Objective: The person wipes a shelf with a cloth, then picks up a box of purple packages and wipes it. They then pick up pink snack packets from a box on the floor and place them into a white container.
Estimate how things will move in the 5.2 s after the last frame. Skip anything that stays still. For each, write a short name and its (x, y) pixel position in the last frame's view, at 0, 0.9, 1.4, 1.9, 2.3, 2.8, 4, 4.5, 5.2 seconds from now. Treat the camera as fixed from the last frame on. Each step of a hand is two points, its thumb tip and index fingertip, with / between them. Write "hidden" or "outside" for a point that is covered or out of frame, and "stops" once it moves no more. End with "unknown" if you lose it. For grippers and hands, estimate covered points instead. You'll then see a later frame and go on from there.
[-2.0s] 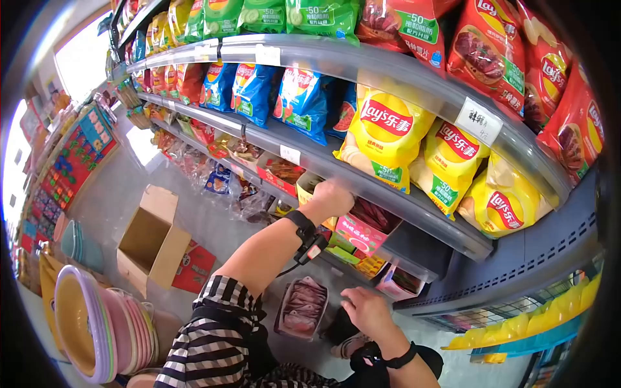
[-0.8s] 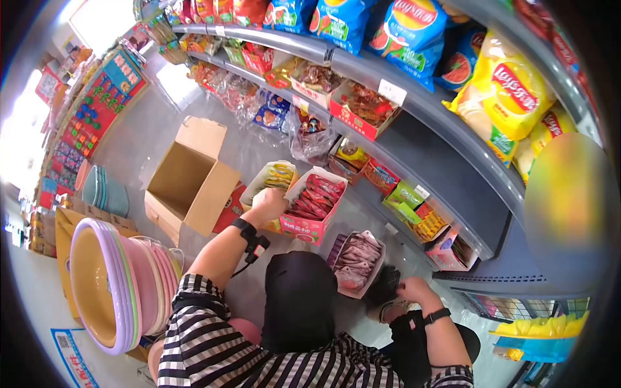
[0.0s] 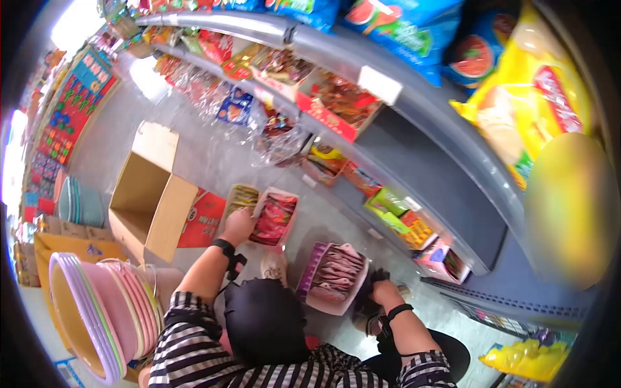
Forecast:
dark checked cloth: (372, 289) (450, 218) (375, 154) (483, 212) (402, 144) (450, 172) (407, 158) (463, 202) (371, 150)
left hand: (255, 214)/(251, 215) (410, 315)/(411, 300) (381, 277)/(383, 266) (359, 310)/(367, 295) (356, 305)/(366, 288) (346, 301)/(357, 283) (362, 305)/(367, 284) (361, 312)/(366, 291) (357, 312)/(367, 290)
right hand: (372, 294)/(377, 291) (483, 194)/(467, 182) (374, 143)/(389, 117) (486, 195)/(501, 185) (394, 128)/(403, 102) (448, 160)/(460, 137) (425, 190)/(402, 173) (463, 191)/(478, 169) (369, 153)/(365, 141)

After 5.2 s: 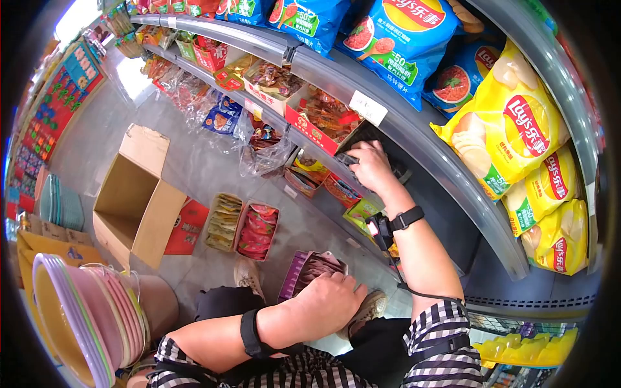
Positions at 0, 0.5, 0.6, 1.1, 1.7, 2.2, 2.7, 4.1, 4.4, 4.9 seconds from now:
dark checked cloth: (353, 164) (402, 174) (423, 194) (454, 227) (386, 164) (459, 227) (453, 222) (359, 305) (359, 312) (359, 312)
box of pale pink snack packets: (320, 270) (320, 270) (320, 270) (320, 270) (320, 270) (320, 270) (320, 270) (320, 270) (320, 270) (322, 291)
left hand: (344, 311)/(353, 291) (349, 293)/(352, 274) (347, 295)/(349, 275) (346, 299)/(348, 282) (347, 296)/(350, 277) (345, 299)/(350, 279) (344, 303)/(348, 285) (293, 233)/(288, 210) (282, 229)/(276, 205) (305, 244)/(302, 219)
right hand: (352, 166)/(348, 155) (389, 196)/(381, 185) (412, 218)/(408, 206) (452, 224)/(472, 211) (378, 150)/(379, 128) (460, 207)/(479, 200) (441, 229)/(457, 212) (354, 297)/(364, 292) (326, 299)/(334, 295) (321, 307)/(320, 298)

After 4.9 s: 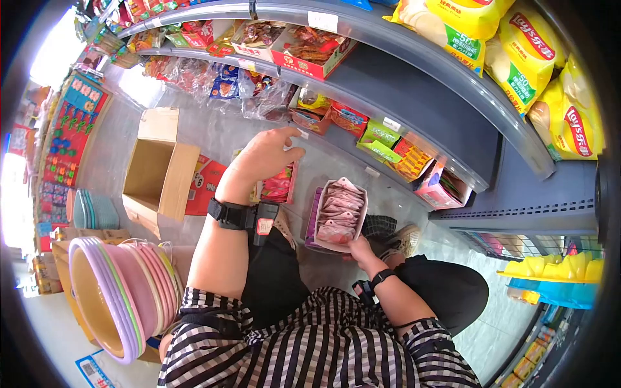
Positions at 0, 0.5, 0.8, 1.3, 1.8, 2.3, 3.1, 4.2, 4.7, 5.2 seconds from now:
box of pale pink snack packets: (340, 215) (347, 199) (387, 191) (481, 160) (484, 140) (418, 90) (431, 99) stops
box of purple packages: (313, 218) (313, 218) (313, 218) (313, 218) (313, 218) (313, 218) (313, 218) (347, 199) (344, 193) (340, 192)
left hand: (301, 152)/(296, 133) (303, 151)/(299, 133) (305, 153)/(302, 134) (308, 155)/(308, 134) (312, 160)/(312, 138) (315, 163)/(313, 142) (323, 167)/(320, 147) (321, 190)/(322, 200) (329, 195)/(304, 199) (328, 190)/(294, 188)
right hand: (348, 242)/(347, 233) (360, 236)/(354, 230) (414, 241)/(400, 232) (500, 196)/(494, 193) (504, 156)/(493, 154) (443, 100)/(433, 101) (374, 183)/(377, 186) (358, 213)/(354, 226) (352, 208)/(347, 221) (372, 234)/(384, 220)

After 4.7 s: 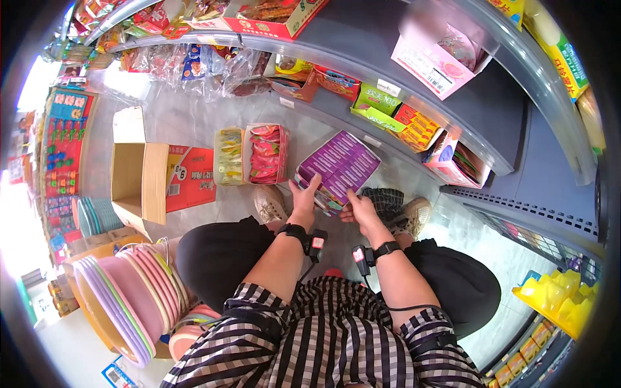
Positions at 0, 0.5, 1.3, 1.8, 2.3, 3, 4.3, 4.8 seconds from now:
dark checked cloth: (384, 201) (382, 199) (361, 199) hidden hidden (486, 177) (362, 270) (386, 315)
box of purple packages: (338, 171) (334, 169) (330, 177) (351, 169) (365, 189) (364, 242) (382, 293) (410, 305)
left hand: (319, 175)/(295, 179) (319, 169)/(282, 167) (313, 194)/(282, 175) (306, 240)/(270, 192) (231, 195)/(269, 201) (276, 204)/(334, 212) (339, 216)/(376, 213) (372, 240)/(411, 247)
right hand: (349, 187)/(344, 201) (375, 212)/(389, 195) (367, 193)/(361, 190) (385, 177)/(370, 172) (415, 176)/(387, 174) (471, 216)/(491, 177) (410, 301)/(364, 283) (421, 341)/(383, 345)

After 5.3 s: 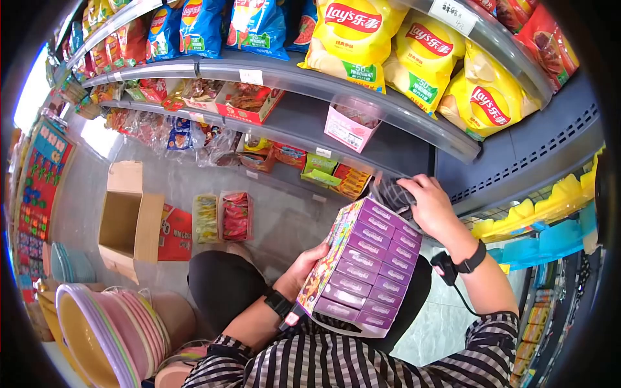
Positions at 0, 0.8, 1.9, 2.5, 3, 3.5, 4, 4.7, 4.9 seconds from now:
dark checked cloth: (393, 194) (419, 209) (327, 262) (387, 202) (396, 204) (358, 196) (396, 176) (386, 194) (335, 237)
box of purple packages: (364, 267) (363, 264) (363, 282) (361, 267) (346, 256) (287, 183) (308, 194) (278, 165) (279, 153)
left hand: (323, 244)/(345, 240) (323, 242)/(346, 240) (337, 254)/(352, 244) (333, 246)/(345, 234) (298, 239)/(329, 242) (251, 212)/(284, 201) (222, 204)/(263, 183) (214, 188)/(246, 162) (217, 177)/(247, 150)
right hand: (412, 206)/(400, 180) (430, 221)/(426, 194) (348, 268)/(337, 250) (379, 207)/(385, 207) (395, 202)/(387, 208) (352, 206)/(343, 200) (392, 184)/(376, 177) (367, 220)/(381, 194) (322, 259)/(332, 231)

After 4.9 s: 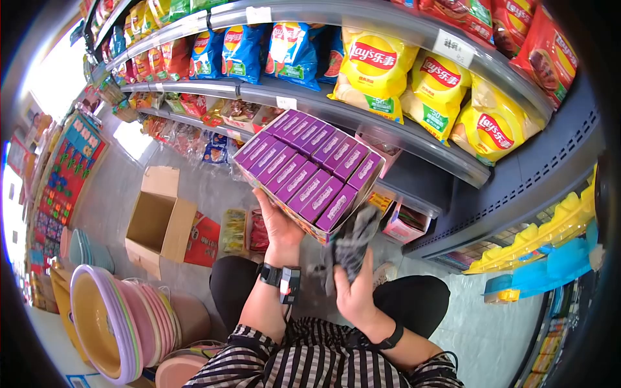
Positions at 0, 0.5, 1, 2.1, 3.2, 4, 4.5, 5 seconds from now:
dark checked cloth: (351, 247) (338, 271) hidden (362, 293) (387, 229) (352, 246) (355, 249) (357, 249)
box of purple packages: (308, 173) (311, 190) (349, 222) (397, 224) (430, 179) stops
left hand: (252, 188)/(281, 168) (266, 201)/(295, 197) (296, 206)/(316, 206) (368, 201)/(374, 204) (391, 217)/(374, 202) (354, 240)/(351, 235) (357, 247)/(350, 237) (356, 248)/(347, 233)
right hand: (338, 267)/(349, 242) (339, 277)/(345, 270) (389, 221)/(365, 218) (385, 267)/(377, 260) (392, 227)/(386, 224) (421, 194)/(418, 194) (374, 165)/(382, 146) (395, 162)/(404, 165)

